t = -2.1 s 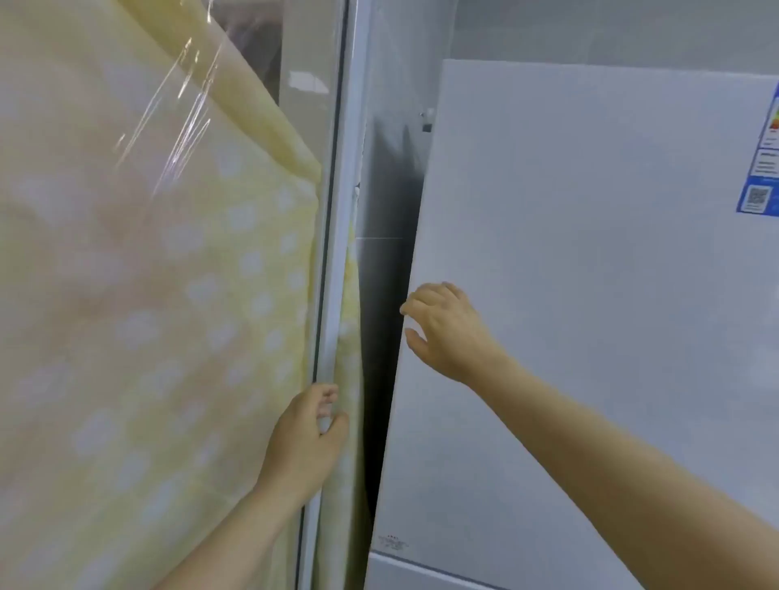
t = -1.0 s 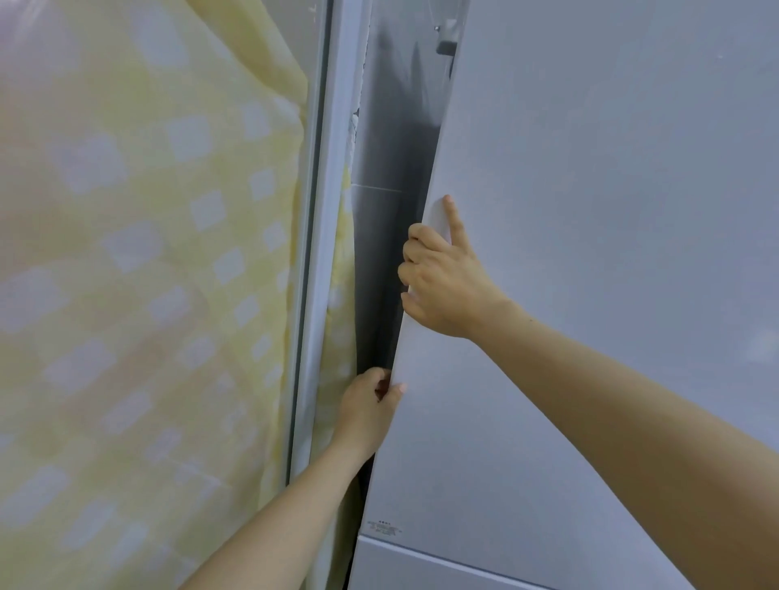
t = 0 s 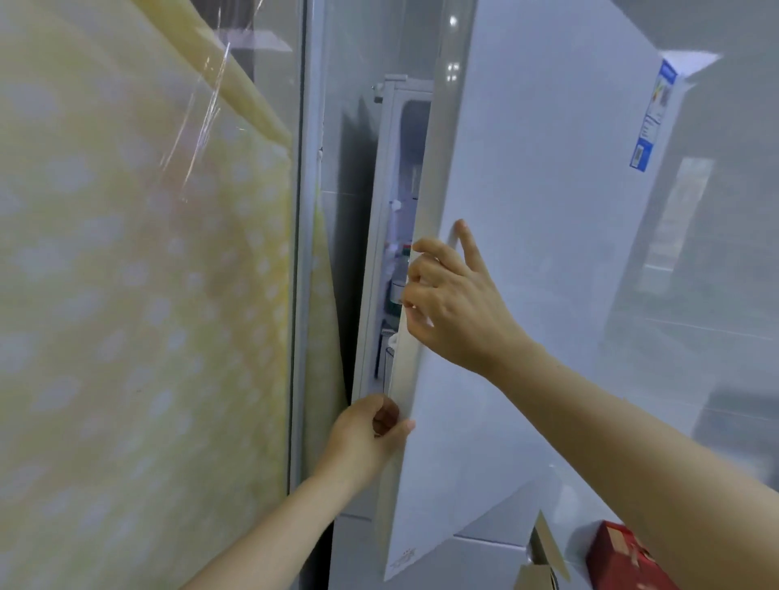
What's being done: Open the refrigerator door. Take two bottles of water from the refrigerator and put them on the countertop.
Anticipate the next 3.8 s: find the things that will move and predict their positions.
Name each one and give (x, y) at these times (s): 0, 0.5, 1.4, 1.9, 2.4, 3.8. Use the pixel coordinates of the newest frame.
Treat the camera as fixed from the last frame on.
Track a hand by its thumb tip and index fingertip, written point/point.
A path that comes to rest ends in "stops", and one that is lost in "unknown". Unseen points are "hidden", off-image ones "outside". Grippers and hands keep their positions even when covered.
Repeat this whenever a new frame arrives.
white refrigerator door: (529, 255) (590, 310) outside (511, 291) stops
left hand: (414, 416)/(401, 420) (469, 441)/(467, 438) (745, 587)/(735, 526) (675, 515)/(674, 471) (451, 378)/(457, 361) (416, 291)/(408, 273)
right hand: (419, 298)/(422, 304) (629, 364)/(709, 265) outside outside (523, 368)/(525, 334) (453, 289)/(461, 281)

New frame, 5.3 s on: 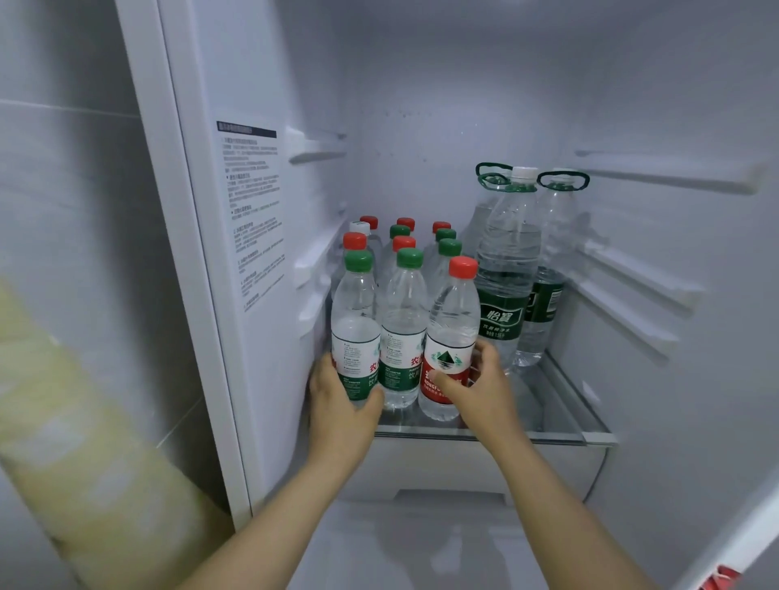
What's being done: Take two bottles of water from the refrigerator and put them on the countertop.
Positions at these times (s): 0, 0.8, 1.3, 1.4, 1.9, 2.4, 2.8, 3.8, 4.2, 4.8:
green-capped water bottle: (357, 337) (361, 343) (359, 342) (358, 360) (406, 470) hidden hidden hidden hidden hidden
red-capped water bottle: (449, 341) (454, 347) (479, 372) (486, 381) (574, 565) hidden hidden hidden hidden hidden
left hand: (377, 390)/(350, 355) (385, 386)/(358, 363) (390, 399)/(362, 363) (391, 422)/(359, 380) (450, 584)/(399, 483) unknown
right hand: (427, 373)/(459, 336) (424, 383)/(453, 349) (439, 410)/(473, 373) (442, 426)/(477, 387) outside/(561, 577) unknown

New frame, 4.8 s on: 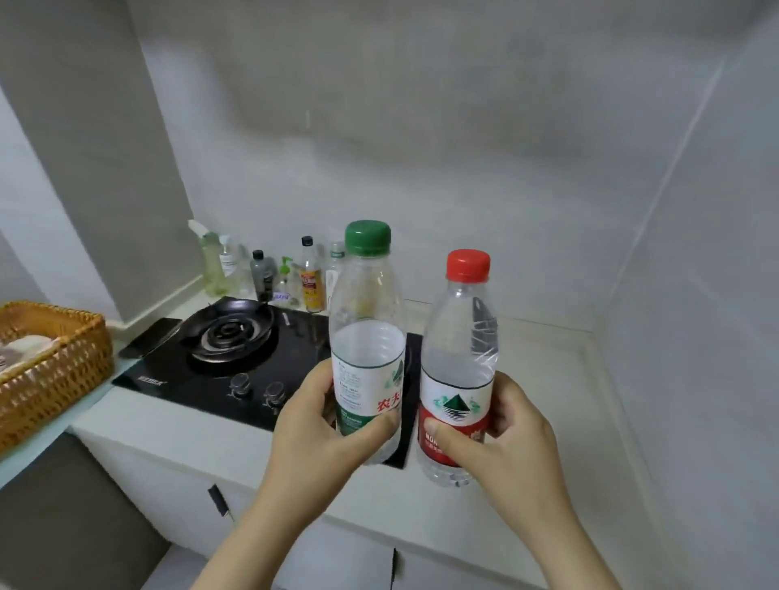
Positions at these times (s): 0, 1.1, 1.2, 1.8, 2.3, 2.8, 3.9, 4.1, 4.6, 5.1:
green-capped water bottle: (368, 344) (472, 273) (472, 271) (458, 277) (452, 285) (454, 289) (458, 288) (458, 288) hidden hidden
red-capped water bottle: (458, 367) (519, 293) (516, 290) (498, 300) (486, 302) (484, 304) (484, 292) (484, 292) hidden hidden
left hand: (391, 423)/(378, 371) (481, 317)/(470, 295) (479, 314)/(468, 293) (464, 306)/(454, 294) (458, 310)/(449, 298) (461, 315)/(453, 299) (428, 318)/(425, 304) (404, 320)/(399, 304) (174, 437)/(144, 414) outside
right hand: (429, 435)/(450, 388) (503, 314)/(515, 301) (499, 312)/(513, 298) (484, 316)/(499, 303) (472, 316)/(486, 305) (469, 316)/(484, 304) (451, 313)/(451, 300) (426, 310)/(425, 296) (209, 387)/(194, 368) outside

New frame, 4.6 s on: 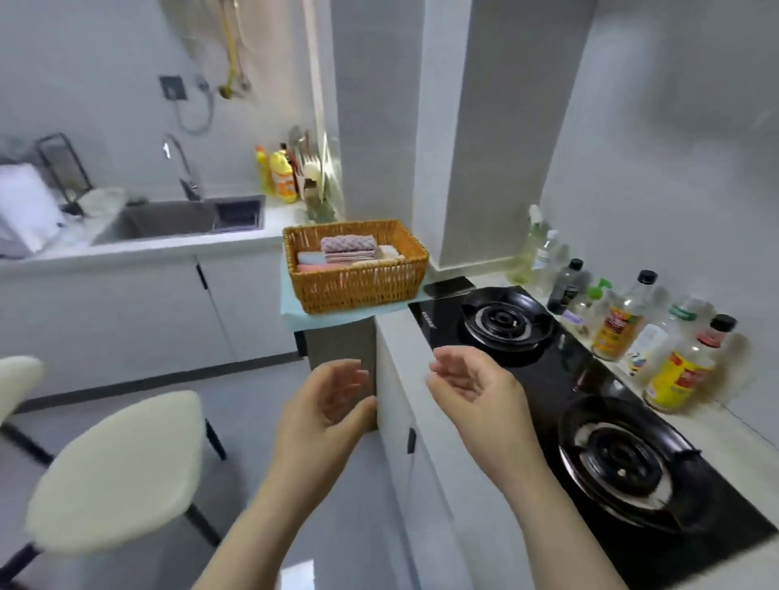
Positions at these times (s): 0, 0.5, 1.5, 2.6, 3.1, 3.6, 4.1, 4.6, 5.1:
left hand: (375, 401)/(368, 367) (22, 473)/outside unknown
right hand: (424, 380)/(423, 356) (75, 421)/(79, 388) unknown

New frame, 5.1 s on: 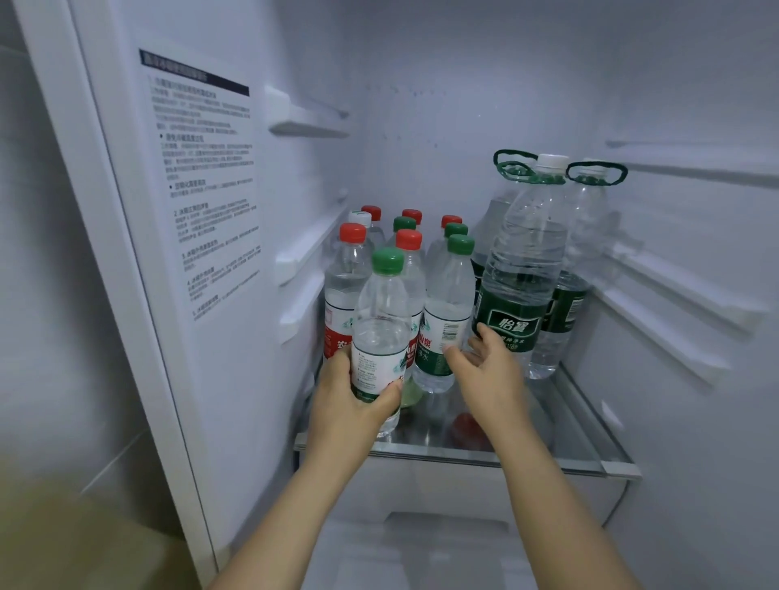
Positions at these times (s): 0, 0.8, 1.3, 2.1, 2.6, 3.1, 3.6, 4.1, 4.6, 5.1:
green-capped water bottle: (380, 342) (380, 342) (380, 341) (391, 396) outside hidden hidden hidden hidden hidden
green-capped water bottle: (446, 314) (445, 317) (454, 335) (522, 417) outside hidden hidden hidden hidden hidden
left hand: (404, 385)/(377, 354) (405, 385)/(374, 352) (405, 386)/(376, 352) (416, 462)/(392, 406) outside unknown
right hand: (445, 343)/(468, 316) (420, 340)/(448, 336) (416, 371)/(454, 338) (462, 461)/(503, 426) outside unknown

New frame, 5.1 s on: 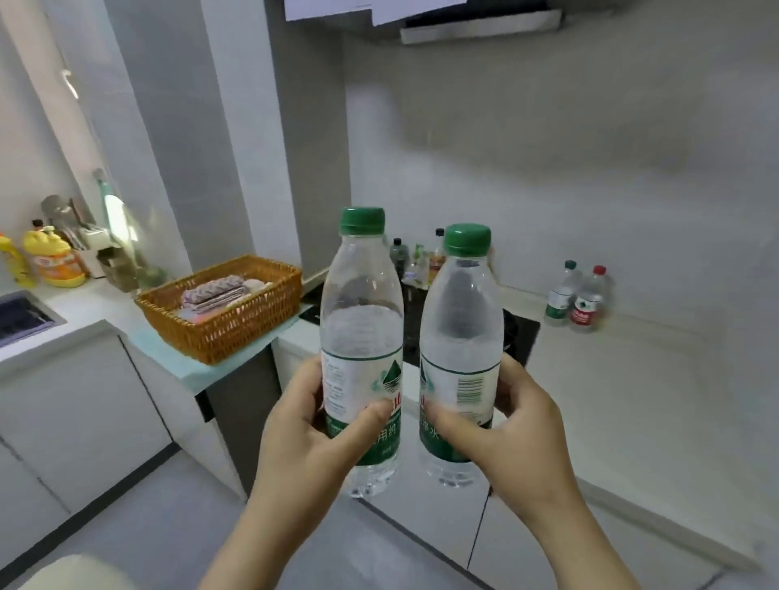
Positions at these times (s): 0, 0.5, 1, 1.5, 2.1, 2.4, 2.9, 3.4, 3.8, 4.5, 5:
green-capped water bottle: (362, 353) (509, 311) (628, 291) (636, 268) (633, 257) (634, 263) (624, 291) (628, 307) (627, 309) (621, 315) (620, 311)
green-capped water bottle: (460, 355) (593, 331) (710, 308) (699, 283) (686, 271) (681, 275) (671, 307) (669, 327) (670, 324) (661, 322) (658, 313)
left hand: (395, 414)/(376, 355) (523, 357)/(513, 320) (640, 329)/(631, 299) (646, 296)/(638, 274) (640, 279)/(635, 259) (640, 283)/(634, 267) (632, 310)/(625, 292) (635, 323)/(628, 303) (634, 323)/(628, 306) (626, 327)/(615, 324) (625, 325)/(613, 321)
right hand: (423, 413)/(445, 365) (548, 366)/(576, 343) (669, 338)/(694, 318) (666, 305)/(688, 290) (659, 287)/(676, 276) (660, 291)/(675, 280) (650, 314)/(667, 311) (648, 333)/(666, 330) (648, 330)/(668, 325) (646, 332)/(660, 322) (644, 325)/(658, 315)

